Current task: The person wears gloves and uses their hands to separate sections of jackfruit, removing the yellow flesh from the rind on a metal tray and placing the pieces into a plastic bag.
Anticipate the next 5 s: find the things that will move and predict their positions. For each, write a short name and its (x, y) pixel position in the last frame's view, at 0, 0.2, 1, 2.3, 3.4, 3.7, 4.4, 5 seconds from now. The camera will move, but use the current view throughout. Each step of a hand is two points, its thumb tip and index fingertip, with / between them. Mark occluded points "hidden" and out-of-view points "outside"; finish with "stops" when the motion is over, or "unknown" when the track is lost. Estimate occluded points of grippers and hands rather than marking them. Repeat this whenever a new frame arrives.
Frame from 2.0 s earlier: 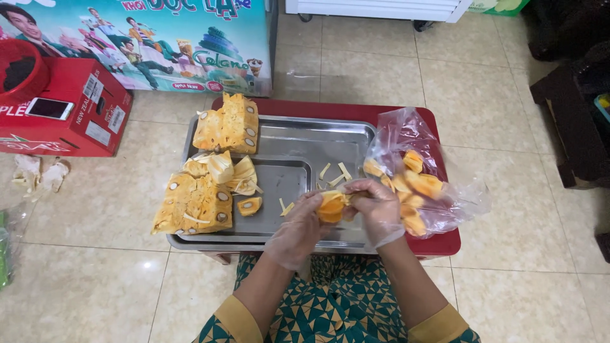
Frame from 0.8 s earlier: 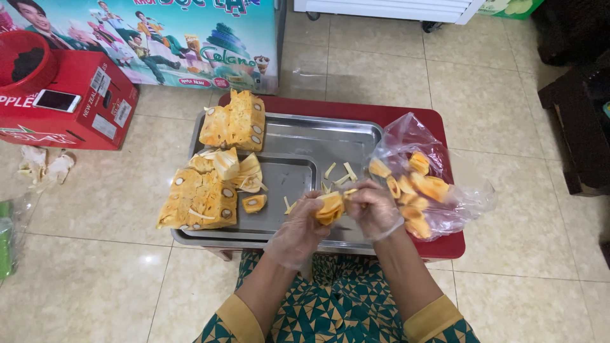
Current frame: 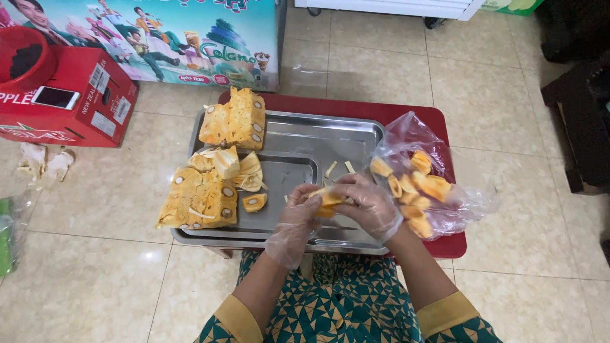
yellow jackfruit pod: (326, 200) (336, 208) (341, 200) (347, 196) (348, 197) (348, 199) (347, 200) (355, 206)
jackfruit pod with pale fibres: hidden hidden (330, 226) (334, 233) (334, 236) (335, 237) (333, 234) (317, 225)
left hand: (321, 194)/(318, 188) (324, 192)/(328, 193) (336, 206)/(330, 198) (346, 214)/(343, 206) (344, 215)/(342, 211) (343, 216)/(342, 211) (337, 212)/(337, 208) (334, 214)/(334, 211)
right hand: (332, 210)/(329, 193) (341, 203)/(340, 196) (357, 193)/(346, 192) (350, 194)/(351, 180) (350, 195)/(350, 179) (351, 194)/(350, 183) (350, 199)/(349, 184) (358, 200)/(358, 187)

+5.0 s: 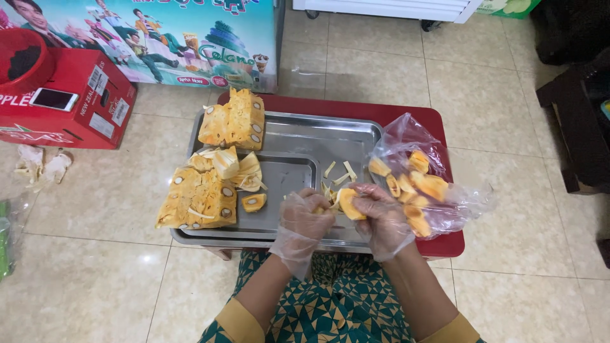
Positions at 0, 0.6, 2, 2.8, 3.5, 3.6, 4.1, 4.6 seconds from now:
yellow jackfruit pod: (351, 204) (424, 159) hidden hidden hidden hidden hidden hidden
jackfruit pod with pale fibres: (313, 224) (298, 216) (309, 220) (313, 210) (321, 217) (322, 212) (324, 196) (325, 197)
left hand: (330, 212)/(330, 209) (299, 194)/(296, 191) (317, 200)/(306, 185) (296, 187)/(309, 188) (315, 218)/(327, 196) (316, 215)/(326, 192) (318, 193)/(319, 178) (321, 191)/(319, 179)
right hand: (354, 198)/(353, 185) (428, 161)/(434, 148) (345, 182)/(347, 174) (326, 220)/(321, 194) (352, 184)/(354, 178) (351, 185)/(364, 190) (341, 204)/(343, 198) (341, 204)/(343, 200)

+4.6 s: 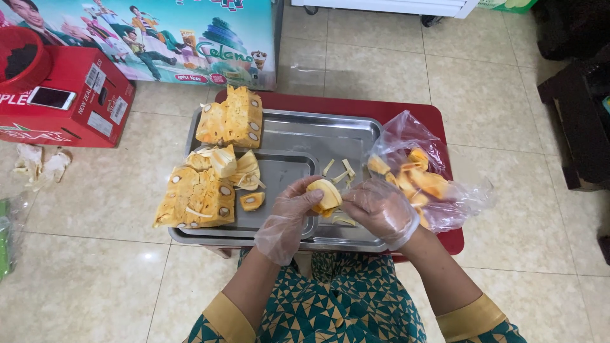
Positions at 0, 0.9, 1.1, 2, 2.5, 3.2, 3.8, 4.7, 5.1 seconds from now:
jackfruit pod with pale fibres: (324, 196) (327, 221) (318, 209) (324, 196) (315, 195) (321, 191) (332, 187) (345, 188) (335, 180)
left hand: (320, 191)/(319, 178) (324, 218)/(333, 177) (311, 210)/(329, 176) (323, 200)/(318, 178) (307, 194)/(312, 185) (305, 182)/(329, 191) (322, 172)/(343, 186) (329, 179)/(344, 186) (329, 182)/(344, 180)
right hand: (341, 204)/(343, 199) (358, 178)/(361, 179) (357, 199)/(354, 194) (345, 206)/(340, 188) (351, 190)/(353, 180) (346, 186)/(345, 168) (345, 195)/(345, 169) (361, 188)/(362, 164) (360, 199)/(364, 174)

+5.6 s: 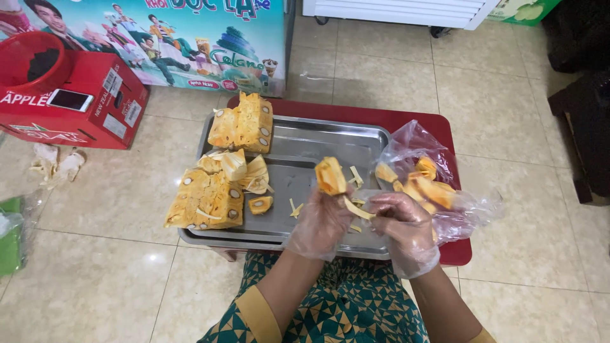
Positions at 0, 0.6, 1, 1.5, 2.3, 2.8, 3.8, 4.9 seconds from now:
jackfruit pod with pale fibres: (330, 176) (327, 180) (343, 181) (352, 183) (357, 203) (361, 207) (433, 152) (399, 171)
clear plastic bag of jackfruit pieces: (430, 183) (430, 183) (430, 183) (430, 183) (430, 183) (430, 183) (430, 183) (415, 186)
left hand: (327, 176)/(344, 179) (325, 181)/(347, 182) (332, 178)/(352, 180) (340, 181)/(343, 187) (347, 186)/(355, 197) (353, 192)/(348, 198) (338, 187)/(314, 178) (268, 202)/(252, 187)
right hand: (368, 221)/(374, 196) (362, 210)/(358, 195) (364, 189)/(369, 172) (358, 193)/(364, 191) (364, 202)/(364, 196) (370, 207)/(371, 200) (431, 155)/(442, 149) (416, 199)/(415, 195)

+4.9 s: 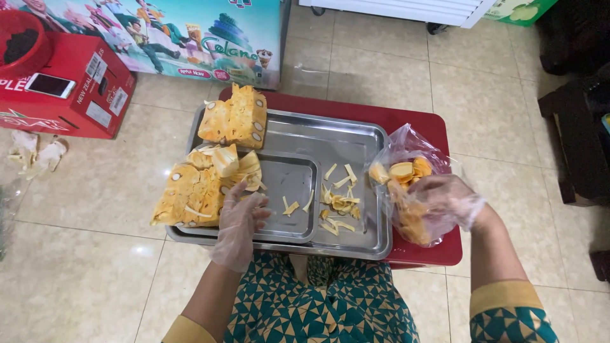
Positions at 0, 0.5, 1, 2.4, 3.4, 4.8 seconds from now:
small cut jackfruit pod: (258, 202) (258, 202) (258, 202) (294, 198) (298, 203) (304, 185)
left hand: (262, 198)/(246, 183) (273, 201)/(264, 189) (237, 188)/(221, 180) (287, 187)/(294, 181) (296, 190)/(298, 180) (288, 179)/(318, 180)
right hand: (412, 198)/(411, 194) (395, 183)/(397, 180) (472, 178)/(486, 153) (295, 200)/(296, 184) (304, 197)/(294, 188) (323, 192)/(327, 188)

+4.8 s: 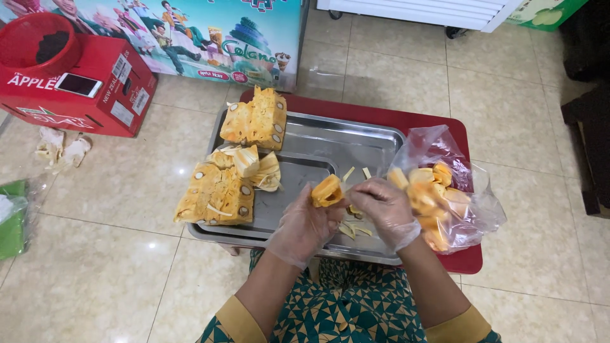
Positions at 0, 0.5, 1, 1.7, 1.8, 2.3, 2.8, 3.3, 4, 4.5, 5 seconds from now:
small cut jackfruit pod: (327, 191) (335, 195) (332, 201) (334, 198) (334, 197) (337, 202) (335, 200) (344, 204) (341, 202) (348, 207) (341, 203)
left hand: (309, 183)/(338, 186) (326, 194)/(330, 173) (336, 206)/(329, 188) (339, 209)/(331, 193) (341, 210)/(331, 195) (345, 210)/(339, 206) (343, 210)/(323, 194) (352, 216)/(343, 210) (345, 211)/(332, 200) (360, 212)/(350, 207) (348, 210)/(329, 198)
right hand: (345, 199)/(349, 195) (347, 200)/(344, 192) (346, 211)/(345, 203) (346, 206)/(345, 203) (343, 204)/(346, 201) (346, 201)/(345, 199) (355, 206)/(355, 209) (348, 211)/(353, 194) (353, 210)/(355, 194) stops

